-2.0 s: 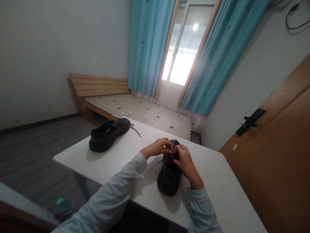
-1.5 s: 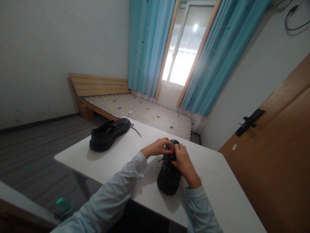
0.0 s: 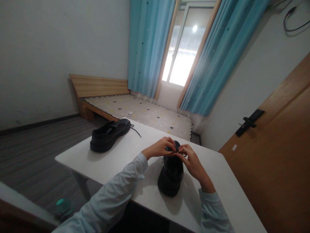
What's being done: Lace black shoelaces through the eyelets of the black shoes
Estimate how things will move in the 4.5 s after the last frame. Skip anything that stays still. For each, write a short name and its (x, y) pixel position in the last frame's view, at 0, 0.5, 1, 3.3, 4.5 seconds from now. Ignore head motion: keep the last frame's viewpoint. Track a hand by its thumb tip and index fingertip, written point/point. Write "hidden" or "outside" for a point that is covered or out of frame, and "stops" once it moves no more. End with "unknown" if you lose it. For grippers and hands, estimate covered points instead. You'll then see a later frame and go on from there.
black shoelace: (176, 153) (177, 151) (179, 148) (179, 162) (181, 152)
left hand: (176, 155)/(176, 153) (178, 154)/(176, 151) (179, 148)/(178, 147) (197, 183)/(197, 188) (190, 140)/(190, 142)
right hand: (178, 153)/(178, 155) (179, 149)/(178, 150) (181, 147)/(181, 148) unknown

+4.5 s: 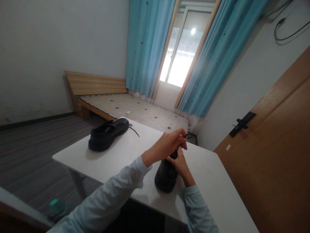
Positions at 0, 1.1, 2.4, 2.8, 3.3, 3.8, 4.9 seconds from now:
black shoelace: (176, 150) (169, 147) (171, 146) (171, 148) (175, 145) (177, 150) (177, 151)
left hand: (185, 139)/(185, 141) (165, 136)/(164, 137) (167, 135)/(171, 133) (175, 144)/(179, 142) (175, 149)/(173, 136) (176, 155)/(176, 144) (176, 154)/(175, 147)

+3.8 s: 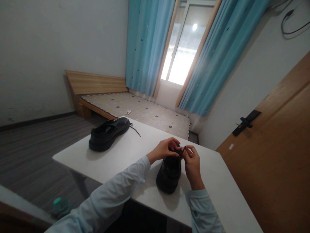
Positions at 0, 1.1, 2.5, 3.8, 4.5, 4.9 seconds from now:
black shoelace: (180, 151) (180, 151) (178, 149) (173, 155) (174, 156) (174, 157)
left hand: (179, 156)/(179, 145) (179, 155)/(178, 148) (173, 136)/(173, 142) (172, 137)/(168, 142) (175, 151)/(173, 150) (173, 156)/(171, 152)
right hand: (182, 148)/(185, 149) (188, 148)/(188, 148) (191, 148)/(189, 149) (187, 150)/(189, 154) (185, 150)/(190, 151) (177, 159)/(180, 159)

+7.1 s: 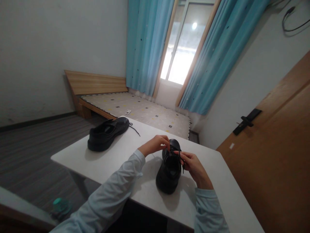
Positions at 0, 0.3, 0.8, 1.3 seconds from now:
left hand: (167, 148)/(169, 152) (168, 146)/(170, 151) (171, 147)/(173, 147) (175, 151)/(174, 150)

